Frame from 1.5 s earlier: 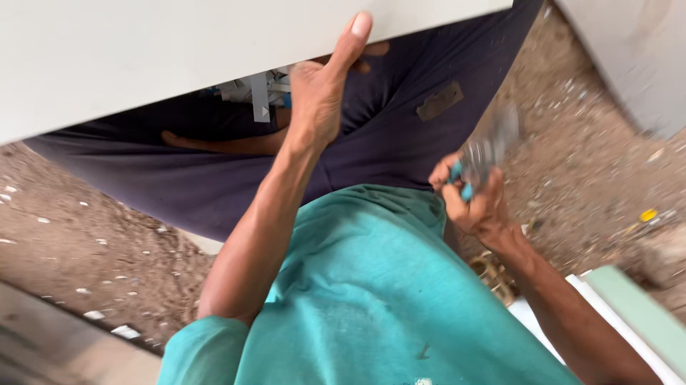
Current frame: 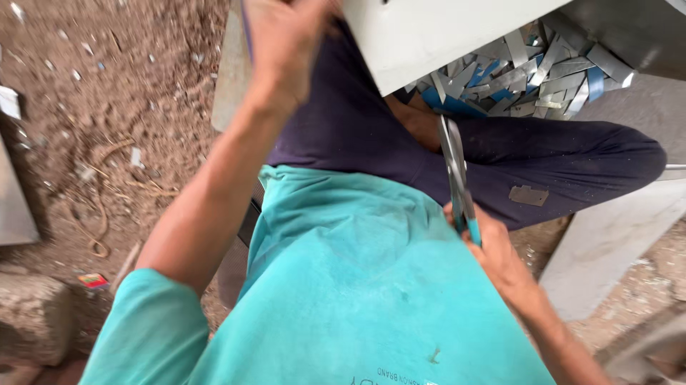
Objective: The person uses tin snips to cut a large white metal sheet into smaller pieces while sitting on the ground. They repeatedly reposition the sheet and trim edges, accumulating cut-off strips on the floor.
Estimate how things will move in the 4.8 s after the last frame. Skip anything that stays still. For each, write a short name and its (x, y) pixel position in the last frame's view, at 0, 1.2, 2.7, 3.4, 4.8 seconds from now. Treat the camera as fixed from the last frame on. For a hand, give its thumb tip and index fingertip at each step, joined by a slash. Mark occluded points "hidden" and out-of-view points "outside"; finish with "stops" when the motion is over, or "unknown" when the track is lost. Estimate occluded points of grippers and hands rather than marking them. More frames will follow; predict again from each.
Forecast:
tin snips with teal handles: (458, 182) (392, 93) (459, 76) (456, 26) (520, 124)
white metal sheet with rust spots: (439, 32) outside outside outside outside
left hand: outside (331, 42)/(337, 51) outside outside (596, 55)/(592, 53)
right hand: (457, 234)/(450, 215) (401, 148)/(397, 141) (491, 144)/(458, 110) (493, 76)/(489, 79) (485, 153)/(482, 133)

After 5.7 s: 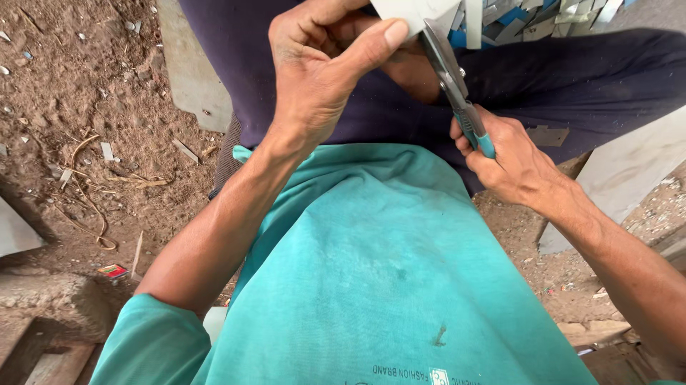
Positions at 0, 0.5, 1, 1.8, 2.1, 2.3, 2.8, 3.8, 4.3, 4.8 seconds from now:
tin snips with teal handles: (459, 96) (450, 117) (439, 170) (425, 171) stops
white metal sheet with rust spots: (420, 13) outside outside outside outside hidden hidden hidden hidden hidden
small dark metal template: (548, 136) (548, 136) (548, 136) (548, 136) (548, 136) (548, 136) (548, 136) (548, 136) (548, 136) (557, 152)
left hand: (393, 34)/(394, 0) (444, 18)/(420, 9) outside outside/(380, 4) (355, 95)/(372, 118) unknown
right hand: (472, 153)/(459, 137) (461, 182)/(459, 169) (462, 177)/(462, 166) outside/(673, 114) (674, 133)/(664, 136) unknown

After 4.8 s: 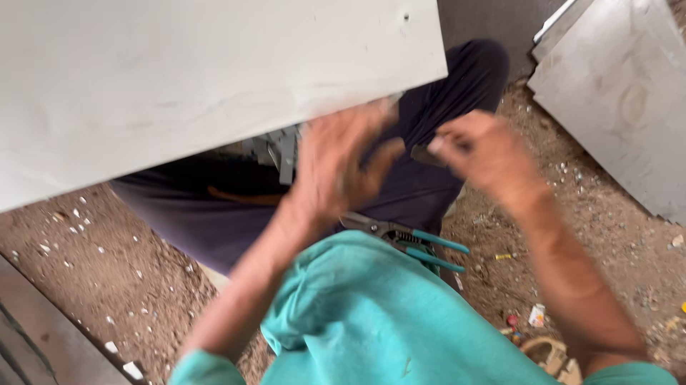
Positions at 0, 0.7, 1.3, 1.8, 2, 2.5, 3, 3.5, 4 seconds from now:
tin snips with teal handles: (399, 235) (399, 235) (399, 235) (399, 235) (399, 235) (399, 235) (436, 219) (351, 163) (344, 150)
white metal sheet with dark scratches: (204, 75) (250, 82) (250, 88) (278, 89) (279, 89) (273, 99) (317, 131) (241, 177) (247, 178)
small dark metal template: (427, 155) (448, 96) (459, 94) (469, 93) (462, 100) (456, 124) stops
left hand: (395, 154)/(388, 113) (349, 82)/(406, 52) (355, 143)/(413, 52) (355, 146)/(421, 49) (366, 153)/(425, 51) (381, 161)/(404, 121) (285, 168)/(282, 160) (265, 199)/(267, 187) (255, 198)/(252, 186)
right hand: (434, 143)/(443, 135) (449, 83)/(454, 73) (414, 97)/(415, 96) (480, 88)/(472, 85) (451, 92)/(453, 87) (455, 143)/(460, 125) (461, 246)/(461, 239) (398, 193)/(371, 185) (385, 169)/(380, 167)

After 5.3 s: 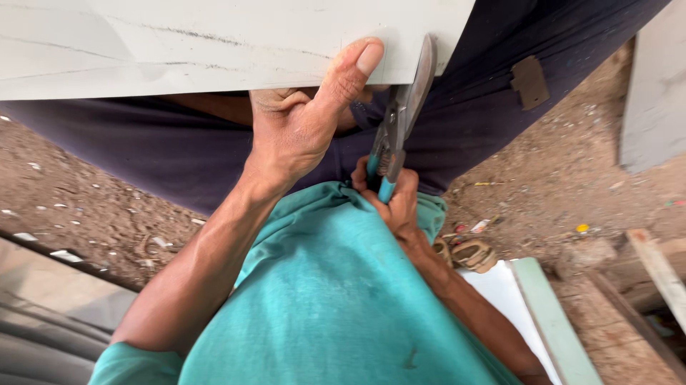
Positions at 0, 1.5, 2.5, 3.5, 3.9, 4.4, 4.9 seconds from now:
tin snips with teal handles: (397, 128) (483, 144) (564, 41) (544, 112) outside outside outside
white metal sheet with dark scratches: (225, 43) outside outside outside outside outside outside
left hand: (367, 66)/(371, 62) (399, 83)/(396, 69) outside (420, 84)/(413, 17) (439, 18)/outside (436, 22)/(427, 4) (443, 37)/(441, 24)
right hand: (361, 190)/(356, 170) (432, 197)/(427, 186) (481, 135)/(473, 122) (589, 154)/(561, 128) (672, 54)/(624, 23) outside/(660, 2) outside

